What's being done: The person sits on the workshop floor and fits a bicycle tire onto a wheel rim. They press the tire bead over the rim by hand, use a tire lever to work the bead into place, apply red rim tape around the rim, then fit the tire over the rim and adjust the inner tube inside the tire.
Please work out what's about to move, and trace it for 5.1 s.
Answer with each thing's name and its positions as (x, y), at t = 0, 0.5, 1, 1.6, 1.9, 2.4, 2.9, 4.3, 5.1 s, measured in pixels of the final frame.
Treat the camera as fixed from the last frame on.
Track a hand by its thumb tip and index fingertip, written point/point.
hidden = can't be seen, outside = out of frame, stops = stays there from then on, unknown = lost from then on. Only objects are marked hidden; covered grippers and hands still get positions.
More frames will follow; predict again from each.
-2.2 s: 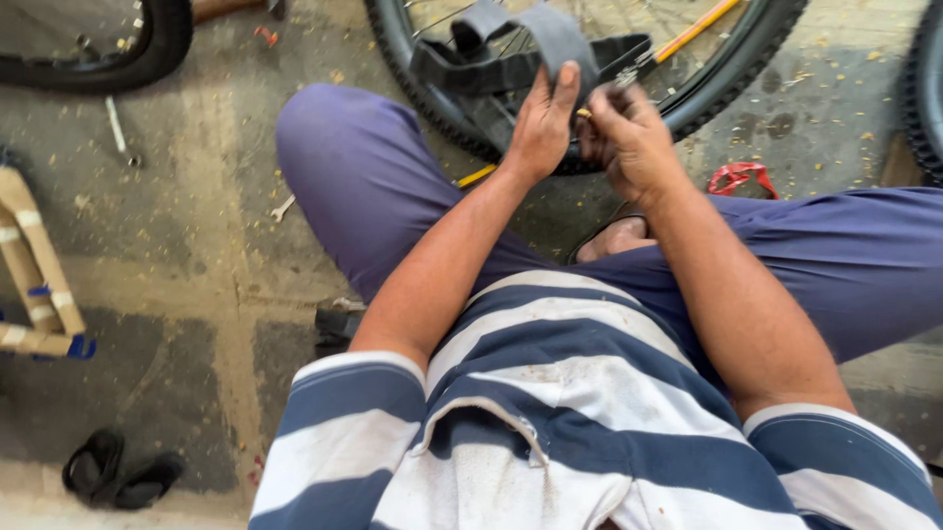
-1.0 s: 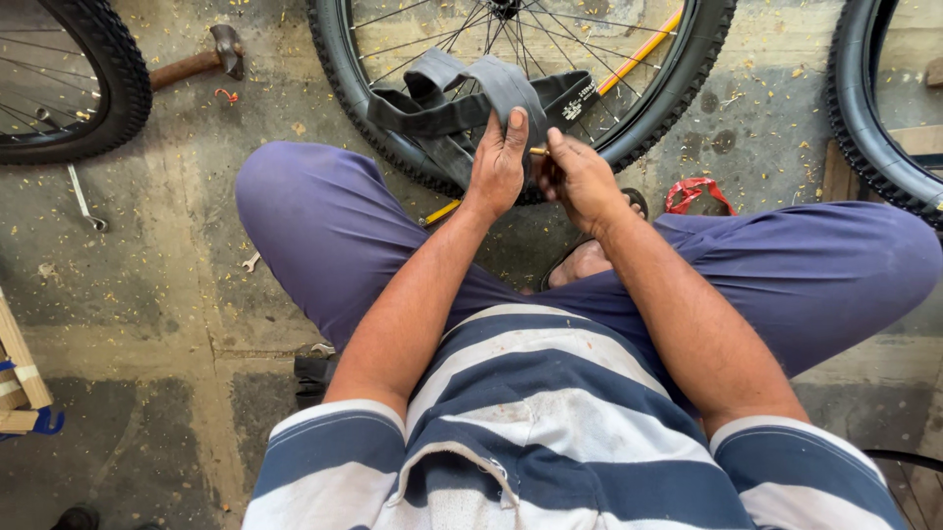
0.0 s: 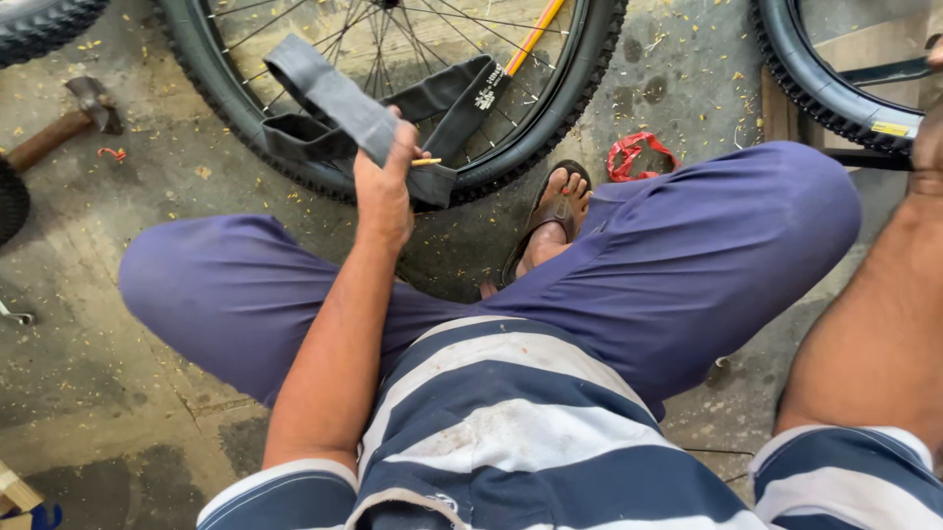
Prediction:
gray rubber inner tube: (368, 121) (360, 107) (358, 83) (359, 41) (429, 89) (491, 132) (473, 142) (475, 155) (426, 196)
spoked bicycle wheel with knobby tire: (398, 37) (398, 37) (398, 37) (398, 37) (398, 37) (451, 46) (452, 76) (456, 75) (468, 117)
left hand: (399, 133)/(395, 111) (378, 113)/(389, 109) (401, 36)/(410, 11) (95, 30)/(119, 10) unknown
right hand: (901, 30)/(897, 54) (676, 212)/(693, 213) (613, 72)/(605, 24) (629, 51)/outside unknown

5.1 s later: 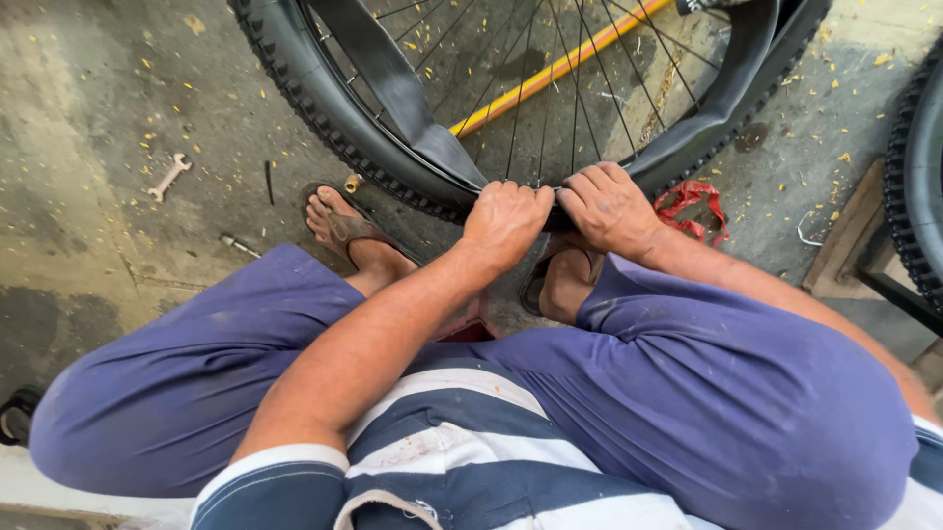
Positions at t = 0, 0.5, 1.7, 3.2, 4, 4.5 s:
gray rubber inner tube: (449, 155) (446, 159) (456, 163) (348, 32) (397, 96) (421, 93)
spoked bicycle wheel with knobby tire: (530, 81) (524, 99) (523, 109) outside (540, 76) (548, 63)
left hand: (537, 211)/(535, 206) (552, 202)/(544, 192) (544, 188)/(544, 189) (467, 190)/(447, 149) (490, 183)/(477, 136) (504, 177)/(500, 133)
right hand: (570, 214)/(565, 195) (556, 234)/(562, 206) (563, 229)/(570, 216) (681, 253)/(685, 247) (813, 222)/(830, 216) (526, 137)/(530, 126)

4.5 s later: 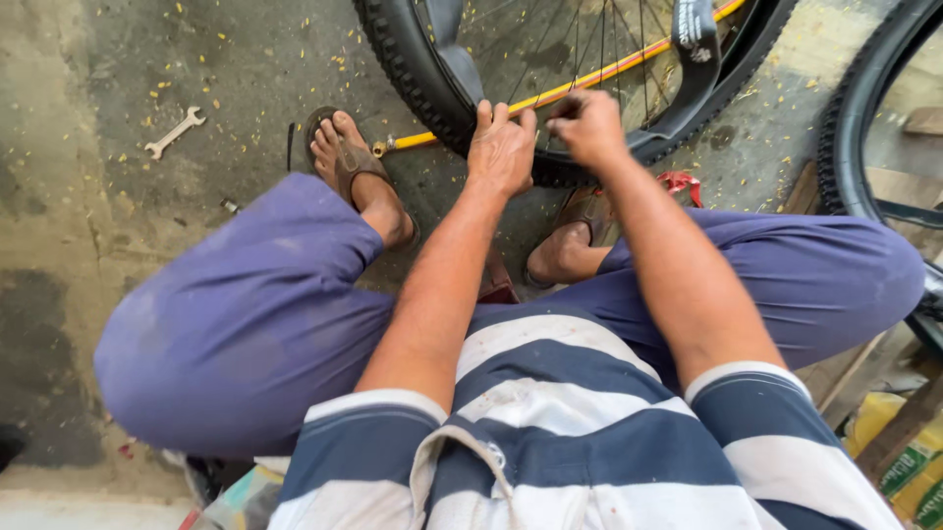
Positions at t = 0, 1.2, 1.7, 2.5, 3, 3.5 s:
gray rubber inner tube: (460, 74) (458, 75) (457, 74) (457, 77) (445, 75) outside
spoked bicycle wheel with knobby tire: (575, 59) (572, 59) (569, 62) (565, 71) (531, 68) outside
small black tool: hidden (543, 131) (539, 132) (562, 112) (624, 189) (675, 251)
left hand: (519, 163)/(521, 121) (516, 168)/(519, 131) (512, 163)/(518, 130) (510, 162)/(517, 117) (521, 179)/(500, 151) (451, 145)/(428, 101)
right hand: (548, 124)/(550, 115) (535, 140)/(534, 129) (532, 140)/(535, 131) (547, 116)/(551, 119) (855, 128)/(861, 128) (668, 244)/(674, 240)

